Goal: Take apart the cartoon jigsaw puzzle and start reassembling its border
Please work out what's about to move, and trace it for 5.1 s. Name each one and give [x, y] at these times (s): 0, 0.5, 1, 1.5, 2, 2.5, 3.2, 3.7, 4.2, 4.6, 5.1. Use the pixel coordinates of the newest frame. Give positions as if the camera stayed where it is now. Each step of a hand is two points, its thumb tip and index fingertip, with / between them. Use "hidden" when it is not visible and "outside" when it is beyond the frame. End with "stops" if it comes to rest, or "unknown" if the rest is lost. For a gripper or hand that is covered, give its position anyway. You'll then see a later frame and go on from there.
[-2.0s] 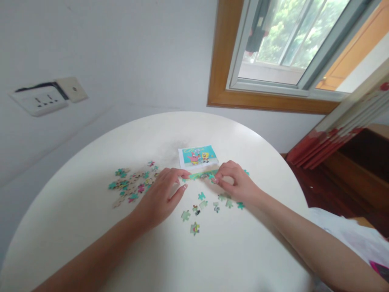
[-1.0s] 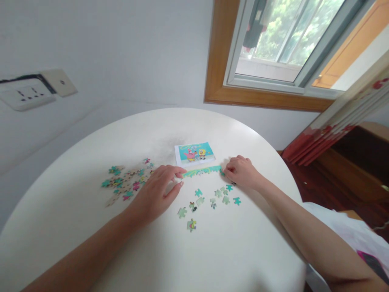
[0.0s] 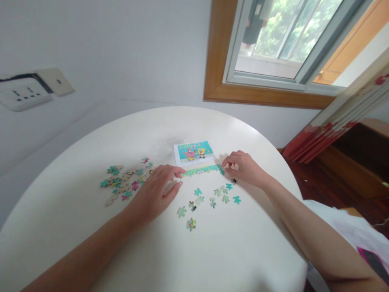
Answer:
teal edge puzzle piece: [237, 200] [237, 200] [237, 200] [236, 199] [234, 191] [230, 175] [225, 176] stops
right hand: [227, 169]/[223, 168] [230, 166]/[224, 168] [245, 166]/[239, 168] [243, 203]/[239, 202] [241, 196]/[232, 194] [234, 172]/[230, 175] [227, 173]/[224, 173] [231, 179]/[226, 177] [231, 178]/[226, 176] [231, 178]/[225, 176] [235, 175]/[227, 179]

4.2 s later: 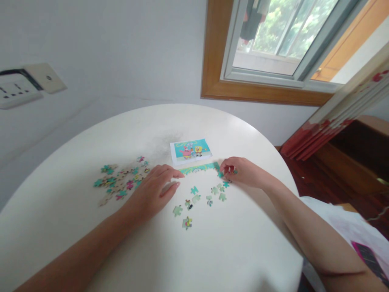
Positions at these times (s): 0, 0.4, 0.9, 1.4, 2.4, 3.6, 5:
left hand: [177, 183]/[181, 179] [177, 183]/[181, 179] [177, 183]/[181, 180] [177, 183]/[181, 179] [168, 177]/[170, 172] stops
right hand: [228, 177]/[222, 175] [228, 176]/[222, 174] [232, 173]/[224, 178] [231, 174]/[223, 179] [229, 172]/[224, 173] [226, 169]/[218, 168] [241, 171]/[237, 170]

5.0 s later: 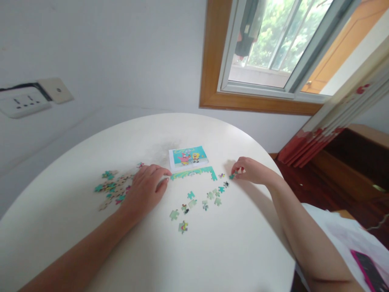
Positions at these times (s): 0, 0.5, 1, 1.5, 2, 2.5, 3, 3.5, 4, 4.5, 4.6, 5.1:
teal and green puzzle piece: [232, 176] [232, 176] [221, 176] [199, 180] [190, 178] [200, 176] [224, 163] stops
turquoise puzzle piece: [191, 195] [191, 195] [191, 195] [191, 195] [191, 195] [191, 195] [191, 195] [191, 195] [190, 194] [194, 195] [195, 196] [205, 187]
left hand: [165, 180]/[169, 176] [165, 180]/[169, 176] [166, 180]/[170, 176] [164, 181]/[171, 177] [162, 182]/[169, 177] [168, 183]/[174, 180] [185, 198]/[190, 193] [187, 197]/[188, 192] [181, 191]/[184, 188] [187, 200]/[189, 197] [186, 199]/[191, 198] [180, 193]/[188, 190]
right hand: [237, 177]/[233, 175] [237, 177]/[234, 178] [228, 175]/[223, 175] [203, 182]/[202, 179] [195, 180]/[193, 178] [209, 175]/[201, 175] [227, 165]/[222, 165] [201, 192]/[193, 188] [195, 194]/[195, 194] [201, 194]/[199, 194] [199, 199]/[197, 195] [211, 187]/[210, 186]

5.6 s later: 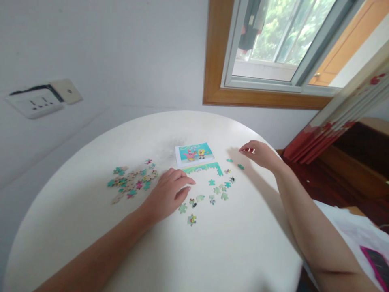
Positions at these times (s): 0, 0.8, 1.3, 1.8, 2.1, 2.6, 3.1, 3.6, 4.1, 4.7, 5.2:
teal puzzle piece with green patch: [241, 166] [240, 166] [234, 168] [228, 163] [210, 179] [201, 188] [202, 191] stops
left hand: [187, 187]/[194, 185] [187, 186]/[194, 185] [186, 186]/[193, 184] [187, 187]/[194, 183] [192, 188]/[199, 181] [187, 183]/[192, 178] [178, 175]/[183, 171] [168, 169]/[177, 166] [167, 169]/[177, 166] [169, 171]/[177, 168] [171, 171]/[178, 168]
right hand: [244, 152]/[240, 154] [247, 168]/[240, 166] [239, 170]/[235, 169] [232, 166]/[232, 164] [216, 180]/[214, 179] [204, 186]/[199, 189] [241, 144]/[237, 146] [239, 158]/[232, 159] [234, 162]/[231, 161] [234, 162]/[234, 162] [235, 162]/[231, 159]

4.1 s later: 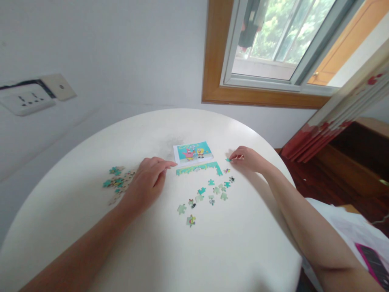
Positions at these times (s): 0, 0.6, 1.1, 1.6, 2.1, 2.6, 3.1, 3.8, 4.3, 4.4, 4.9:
turquoise puzzle piece: [211, 182] [211, 182] [211, 182] [211, 182] [211, 182] [211, 182] [203, 182] [198, 183] [192, 184] [190, 185] [183, 184]
left hand: [165, 169]/[175, 166] [167, 171]/[176, 167] [169, 171]/[176, 168] [170, 171]/[176, 168] [171, 172]/[176, 168] [171, 173]/[177, 169] [174, 176]/[180, 172] [178, 181]/[186, 177] [190, 190]/[189, 183] [188, 189]/[188, 183] [177, 186]/[177, 182]
right hand: [233, 161]/[230, 161] [233, 161]/[233, 161] [234, 162]/[230, 158] [236, 163]/[231, 160] [231, 184]/[228, 185] [219, 182]/[213, 179] [211, 180]/[200, 181] [200, 185]/[203, 184] [198, 185]/[197, 185] [196, 186]/[195, 186] [188, 185]/[184, 182]

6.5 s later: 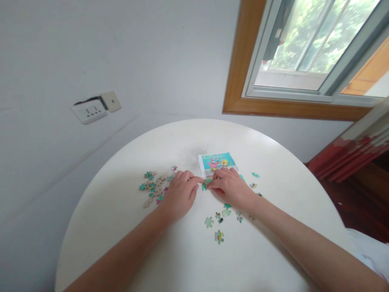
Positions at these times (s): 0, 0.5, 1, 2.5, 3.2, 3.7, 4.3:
teal puzzle piece: hidden hidden hidden hidden [254, 200] [255, 200] [235, 181]
right hand: [212, 188]/[208, 191] [214, 190]/[208, 191] [214, 192]/[208, 193] [237, 201]/[233, 202] [263, 200]/[253, 199] [263, 202]/[257, 202] [243, 183]/[235, 184]

